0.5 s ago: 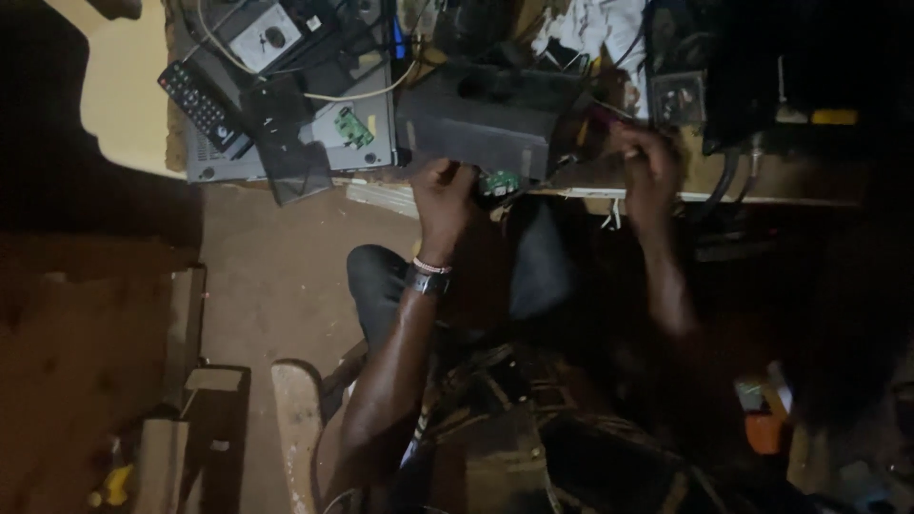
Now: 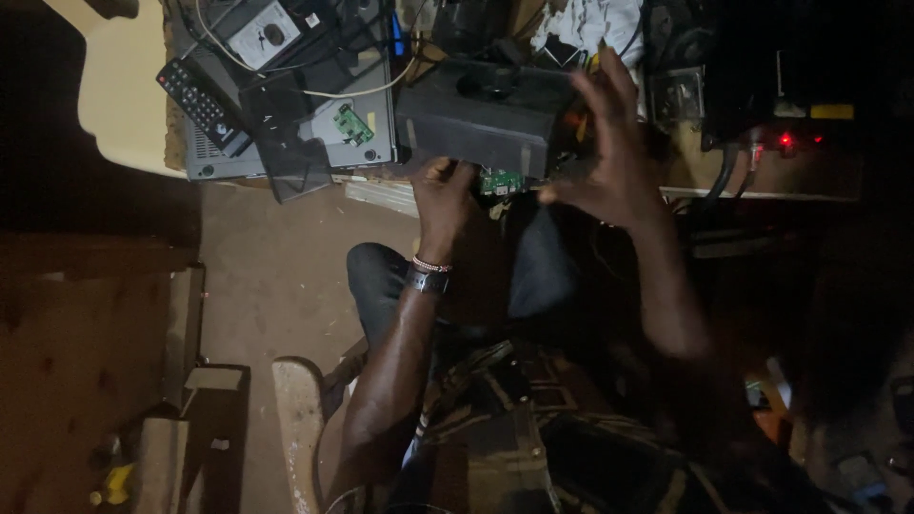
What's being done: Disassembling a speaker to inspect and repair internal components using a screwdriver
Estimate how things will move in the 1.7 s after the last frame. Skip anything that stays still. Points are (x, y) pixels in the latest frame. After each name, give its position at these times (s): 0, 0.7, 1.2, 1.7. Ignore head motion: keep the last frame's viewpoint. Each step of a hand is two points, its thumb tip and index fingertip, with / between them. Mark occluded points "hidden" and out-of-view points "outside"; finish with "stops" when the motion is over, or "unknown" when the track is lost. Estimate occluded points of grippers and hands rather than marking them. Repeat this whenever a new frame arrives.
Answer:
left hand: (470, 167)/(460, 183) (473, 164)/(471, 158) stops
right hand: (543, 201)/(574, 83) (526, 160)/(547, 61) (522, 156)/(548, 60) (521, 155)/(550, 60)

